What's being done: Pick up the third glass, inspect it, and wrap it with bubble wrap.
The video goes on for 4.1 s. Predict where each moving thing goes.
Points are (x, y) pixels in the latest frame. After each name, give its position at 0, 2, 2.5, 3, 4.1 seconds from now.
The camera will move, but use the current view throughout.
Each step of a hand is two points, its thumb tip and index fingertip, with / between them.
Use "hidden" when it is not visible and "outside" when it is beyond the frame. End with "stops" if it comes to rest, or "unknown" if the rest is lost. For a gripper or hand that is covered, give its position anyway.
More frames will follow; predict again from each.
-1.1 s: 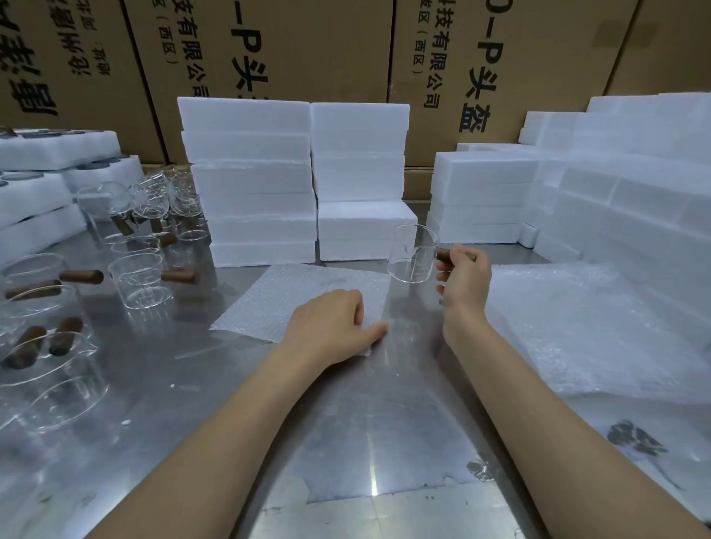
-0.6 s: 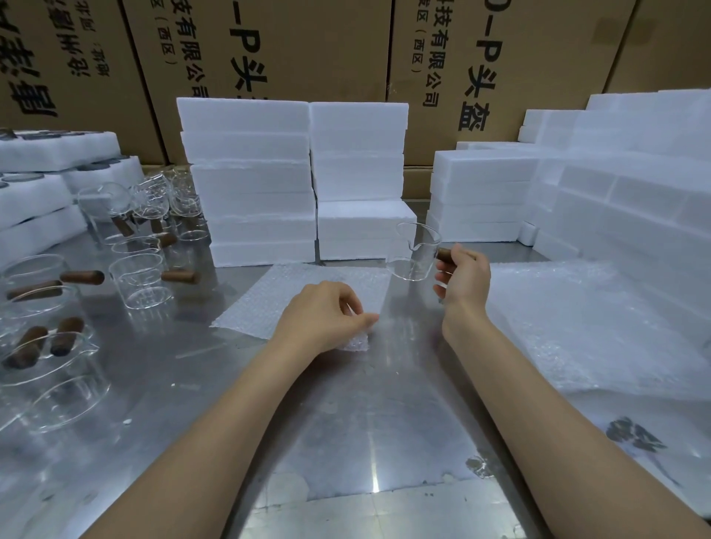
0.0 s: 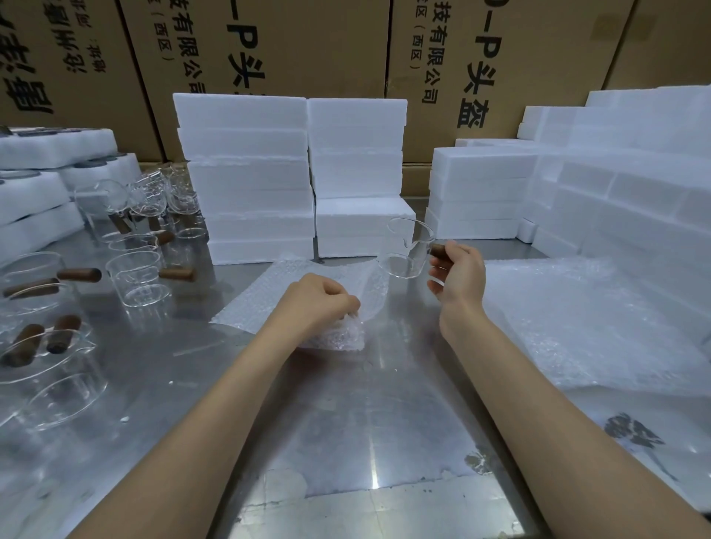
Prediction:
glass cup with wooden handle: (405, 248) (369, 250) (367, 269) (370, 287) (366, 290)
bubble wrap sheet: (309, 300) (406, 263) (412, 276) (413, 287) (387, 251)
left hand: (356, 300)/(355, 314) (348, 274)/(358, 252) (372, 296)/(356, 241) (377, 319)/(370, 258) (385, 325)/(367, 263)
right hand: (447, 246)/(440, 246) (392, 252)/(390, 253) unknown

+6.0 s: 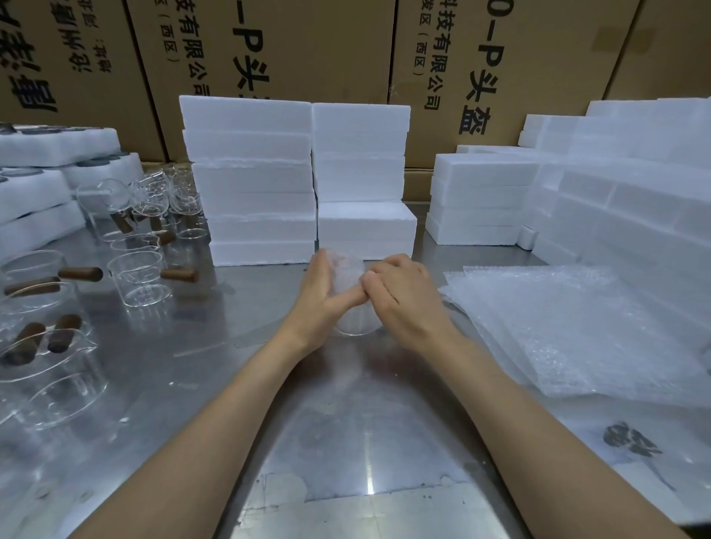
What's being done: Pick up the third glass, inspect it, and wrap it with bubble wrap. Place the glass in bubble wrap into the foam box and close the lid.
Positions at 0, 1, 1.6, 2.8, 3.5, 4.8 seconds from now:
glass cup with wooden handle: (357, 303) (368, 300) (369, 304) (369, 329) stops
bubble wrap sheet: (355, 291) (376, 296) (378, 300) (379, 328) stops
white foam box lid: (367, 219) (367, 219) (367, 219) (367, 219) (368, 213) (379, 268)
white foam box base: (367, 247) (367, 247) (367, 247) (367, 247) (368, 239) (380, 306)
left hand: (372, 287)/(356, 267) (373, 314)/(378, 288) (387, 316)/(362, 316) (329, 268)/(328, 247) (332, 261)/(323, 244) (328, 306)/(323, 273)
right hand: (372, 274)/(373, 305) (423, 251)/(394, 266) (411, 257)/(397, 268) (418, 251)/(424, 232) (416, 248)/(424, 234) (471, 250)/(439, 287)

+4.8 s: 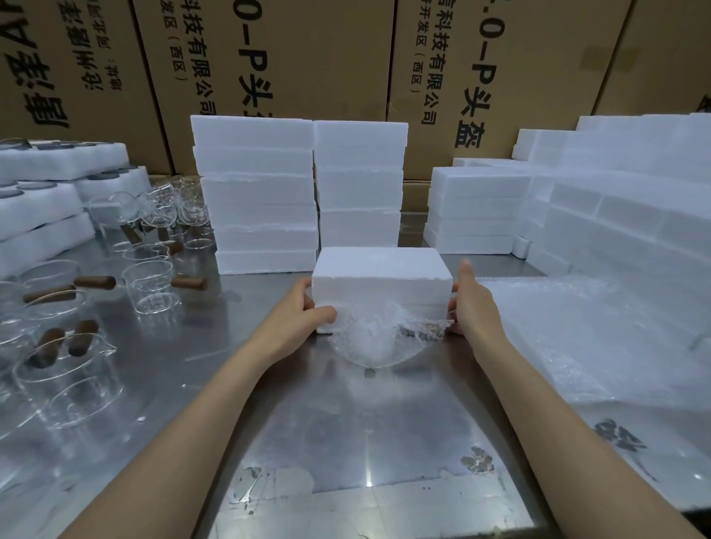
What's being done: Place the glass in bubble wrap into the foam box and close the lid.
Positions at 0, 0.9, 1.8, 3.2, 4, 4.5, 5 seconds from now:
glass cup with wooden handle: (370, 333) (370, 333) (353, 262) (358, 288) hidden hidden hidden
bubble wrap sheet: (381, 333) (381, 333) (366, 258) (364, 284) hidden hidden hidden
white foam box lid: (381, 275) (402, 238) (462, 207) (431, 220) (382, 261) (379, 272) (384, 272)
left hand: (331, 312)/(325, 281) (344, 272)/(329, 225) (396, 270)/(367, 221) (375, 290)/(361, 261) (330, 239)/(346, 244) (344, 264)/(334, 250) (341, 266)/(333, 263)
right hand: (467, 259)/(436, 294) (466, 239)/(456, 256) (490, 252)/(463, 257) (475, 250)/(459, 260) (445, 246)/(436, 266) (439, 252)/(435, 279) (443, 252)/(439, 273)

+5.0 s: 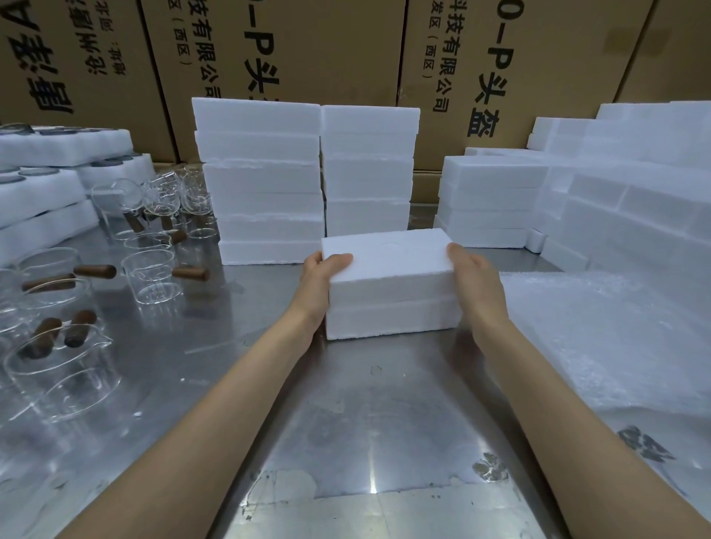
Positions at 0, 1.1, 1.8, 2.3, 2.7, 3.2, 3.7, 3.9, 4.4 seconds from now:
white foam box lid: (392, 264) (391, 272) (417, 214) (518, 103) (520, 101) (509, 118) stops
white foam box base: (393, 317) (392, 318) (416, 264) (513, 145) (517, 130) (506, 143) (506, 148) stops
left hand: (348, 258)/(339, 255) (349, 249)/(353, 267) (369, 209)/(372, 220) (498, 163)/(461, 121) (508, 141)/(469, 112) (482, 156)/(442, 133) (483, 163)/(455, 139) (478, 165)/(441, 138) (454, 228)/(438, 184)
right hand: (455, 244)/(450, 267) (446, 258)/(428, 262) (468, 210)/(461, 225) (561, 102)/(554, 122) (578, 75)/(554, 106) (572, 116)/(546, 129) (568, 131)/(551, 142) (573, 125)/(577, 140) (526, 159)/(530, 175)

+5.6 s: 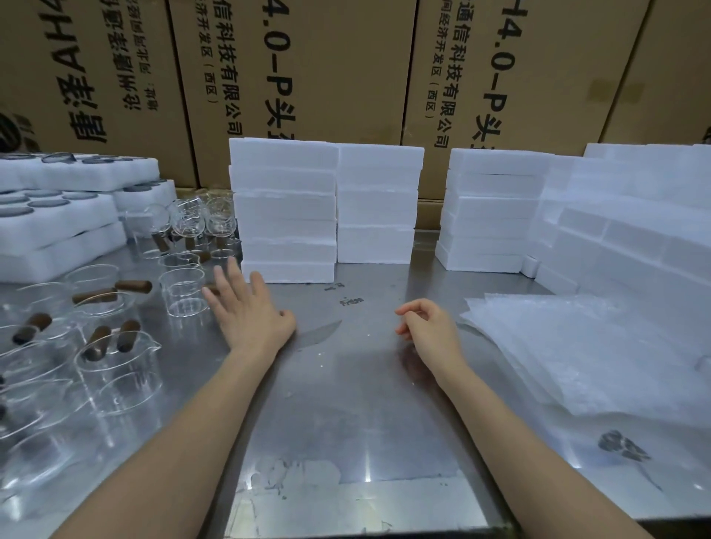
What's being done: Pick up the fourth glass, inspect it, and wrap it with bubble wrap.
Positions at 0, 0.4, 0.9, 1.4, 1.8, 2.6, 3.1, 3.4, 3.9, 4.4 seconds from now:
glass cup with wooden handle: (184, 292) (184, 292) (286, 285) (363, 297) (365, 299) (390, 301) (395, 296) (379, 302) (386, 300) (381, 306)
left hand: (281, 311)/(250, 272) (239, 309)/(202, 276) (302, 284)/(311, 264) (392, 308)/(387, 272) (399, 307)/(375, 267) (381, 281)/(394, 272) (405, 320)/(396, 270) (410, 309)/(379, 281) (411, 321)/(389, 270) (395, 285)/(396, 304)
right hand: (409, 316)/(396, 314) (408, 317)/(395, 314) (406, 315)/(393, 313) (391, 300)/(389, 316) (388, 303)/(391, 316) (419, 286)/(418, 296) (423, 285)/(420, 297) (407, 290)/(405, 303) (417, 284)/(409, 301) (412, 283)/(401, 316)

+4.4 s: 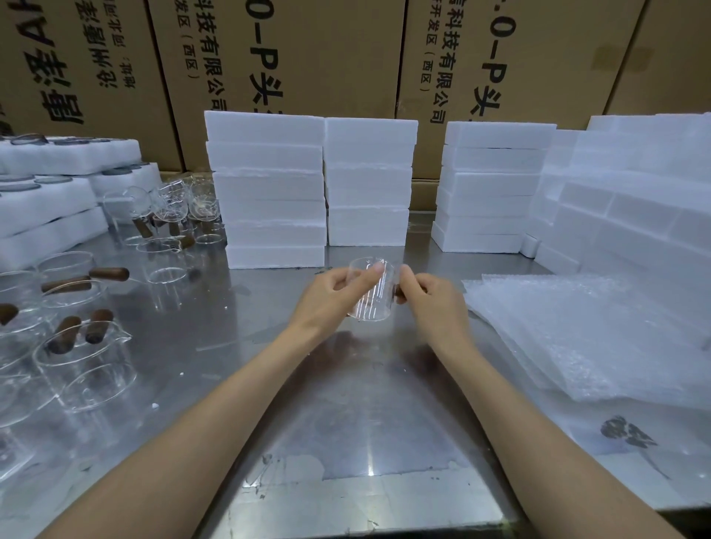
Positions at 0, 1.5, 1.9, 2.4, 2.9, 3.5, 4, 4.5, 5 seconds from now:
glass cup with wooden handle: (370, 289) (400, 287) (392, 286) (378, 289) (366, 288) (376, 286) (357, 267) (371, 275) (363, 267)
left hand: (385, 266)/(386, 287) (398, 310)/(396, 248) (420, 309)/(391, 257) (388, 257)/(382, 257) (380, 273)/(378, 277) (385, 285)/(394, 259) (370, 263)/(364, 239) (384, 307)/(359, 239) (372, 288)/(362, 235)
right hand: (404, 264)/(393, 299) (412, 293)/(426, 313) (416, 297)/(425, 313) (414, 290)/(399, 309) (374, 301)/(388, 308) (381, 322)/(418, 320) (395, 265)/(386, 280) (409, 262)/(404, 268) (385, 267)/(396, 269)

